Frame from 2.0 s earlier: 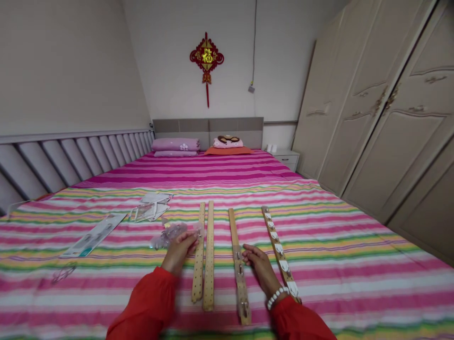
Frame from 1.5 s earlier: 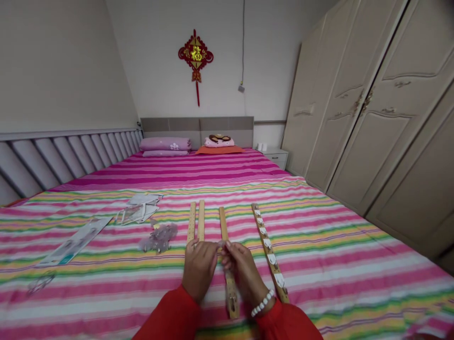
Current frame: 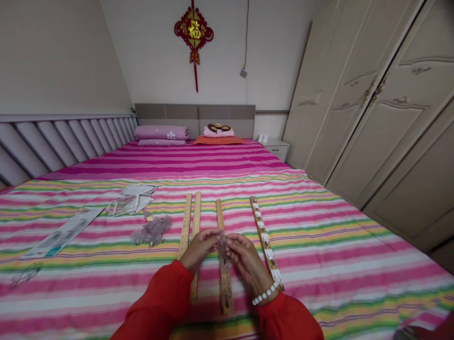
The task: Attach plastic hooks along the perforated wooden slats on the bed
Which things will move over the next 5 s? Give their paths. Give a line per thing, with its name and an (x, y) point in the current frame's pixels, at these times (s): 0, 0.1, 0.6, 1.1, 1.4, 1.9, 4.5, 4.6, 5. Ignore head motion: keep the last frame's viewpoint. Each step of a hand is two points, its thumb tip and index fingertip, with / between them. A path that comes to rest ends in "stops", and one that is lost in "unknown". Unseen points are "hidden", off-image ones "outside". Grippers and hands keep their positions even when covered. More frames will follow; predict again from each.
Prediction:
wooden slat with clear hooks: (223, 257) (223, 257) (223, 257) (223, 257) (223, 257) (223, 257) (224, 266) stops
clear plastic adhesive hook: (222, 243) (224, 243) (223, 237) (222, 230) (222, 228) (222, 230) (222, 247) stops
left hand: (223, 237)/(223, 233) (224, 237)/(222, 233) (226, 233)/(222, 232) (224, 226)/(221, 226) (222, 226)/(218, 225) (223, 228)/(219, 226) (167, 234)/(162, 239) (164, 235)/(158, 241) (153, 236)/(153, 242)
right hand: (227, 240)/(228, 238) (227, 240)/(229, 237) (227, 233)/(228, 236) (226, 226)/(226, 229) (224, 227)/(225, 228) (225, 229)/(225, 228) (228, 239)/(226, 238) stops

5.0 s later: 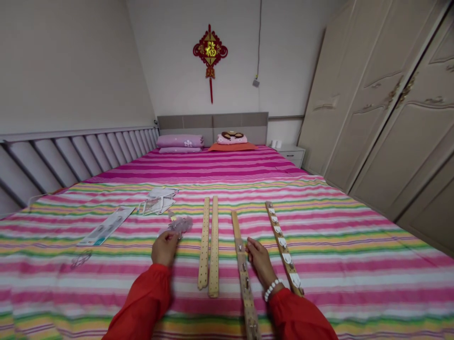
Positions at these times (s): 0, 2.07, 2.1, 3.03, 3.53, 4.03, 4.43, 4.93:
clear plastic adhesive hook: (175, 232) (237, 231) (237, 231) (237, 233) (237, 233) (240, 239) stops
right hand: (247, 242)/(246, 239) (241, 230)/(238, 227) (241, 231)/(238, 227) (240, 233)/(233, 225) (240, 232)/(237, 226) (242, 240)/(241, 246) (244, 240)/(242, 242) (245, 240)/(243, 239)

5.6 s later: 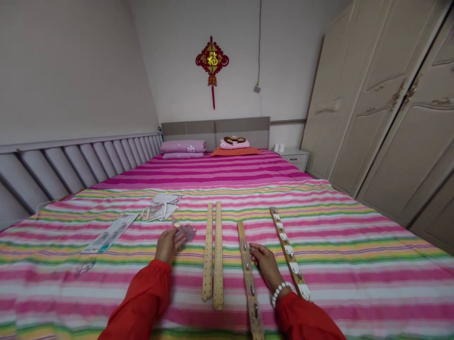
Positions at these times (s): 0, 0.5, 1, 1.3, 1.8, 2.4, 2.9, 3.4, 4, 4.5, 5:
clear plastic adhesive hook: (180, 234) (213, 238) (239, 244) (244, 242) (243, 229) (242, 228) (241, 226) (242, 224) stops
left hand: (179, 229)/(178, 229) (212, 241)/(211, 237) (238, 241)/(237, 241) (245, 243)/(243, 243) (245, 229)/(241, 227) (244, 230)/(240, 229) (243, 229)/(240, 228) (243, 225)/(238, 222) (244, 222)/(242, 221) (241, 222)/(237, 224) (245, 227)/(240, 230)
right hand: (251, 249)/(249, 245) (252, 243)/(251, 241) (238, 248)/(242, 241) (245, 242)/(245, 241) (246, 229)/(244, 224) (245, 230)/(243, 226) (243, 230)/(242, 226) (244, 227)/(243, 222) (246, 222)/(244, 219) (248, 221)/(246, 218) (247, 223)/(247, 223)

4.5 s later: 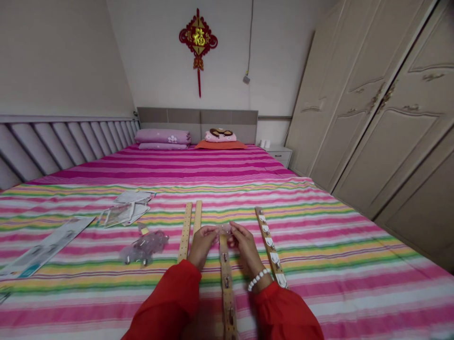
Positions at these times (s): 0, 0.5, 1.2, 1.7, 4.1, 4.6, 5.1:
right hand: (231, 228)/(229, 222) (229, 230)/(229, 229) (227, 232)/(227, 228) (226, 231)/(224, 226) (238, 261)/(232, 268) (228, 258)/(221, 248) (226, 256)/(221, 248)

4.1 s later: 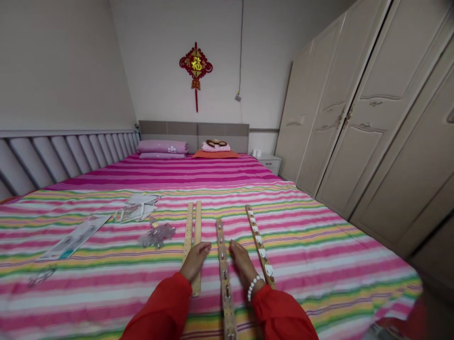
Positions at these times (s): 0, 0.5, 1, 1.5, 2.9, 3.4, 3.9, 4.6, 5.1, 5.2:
wooden slat with clear hooks: (224, 274) (225, 273) (224, 275) (224, 276) (237, 264) (249, 249) (251, 252) (252, 247) stops
perforated wooden slat: (197, 241) (197, 241) (197, 241) (197, 241) (197, 241) (197, 241) (197, 241) (197, 241) (197, 241) (200, 249)
left hand: (212, 247)/(213, 244) (217, 242)/(222, 238) (218, 243)/(222, 236) (218, 241)/(220, 232) (157, 264)/(159, 261) (157, 264)/(159, 261) (158, 265)/(158, 261) (158, 267)/(160, 263) stops
right hand: (231, 241)/(227, 248) (223, 240)/(218, 234) (222, 240)/(218, 235) (224, 237)/(221, 230) (251, 325)/(244, 322) (257, 288)/(255, 290) (263, 289)/(261, 291) (260, 302)/(256, 303) (198, 269)/(197, 267) (195, 266)/(194, 263)

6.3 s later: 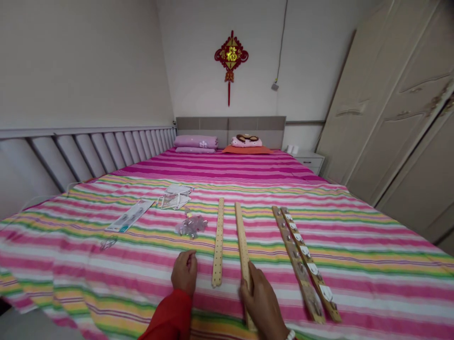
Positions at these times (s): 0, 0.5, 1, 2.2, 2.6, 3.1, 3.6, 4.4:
clear plastic adhesive hook: hidden hidden (202, 222) (251, 295) (249, 291) (251, 293) (251, 298) (251, 293)
left hand: (193, 256)/(195, 253) (206, 220)/(206, 219) (202, 221)/(202, 217) (248, 288)/(246, 283) (253, 295)/(248, 282) (253, 296)/(245, 284) (251, 296)/(246, 286) (251, 296)/(245, 280)
right hand: (244, 281)/(245, 261) (252, 272)/(251, 267) (255, 271)/(252, 267) (258, 292)/(250, 288) (256, 301)/(251, 282) (256, 301)/(253, 301) (255, 301)/(252, 297) (253, 296)/(255, 295)

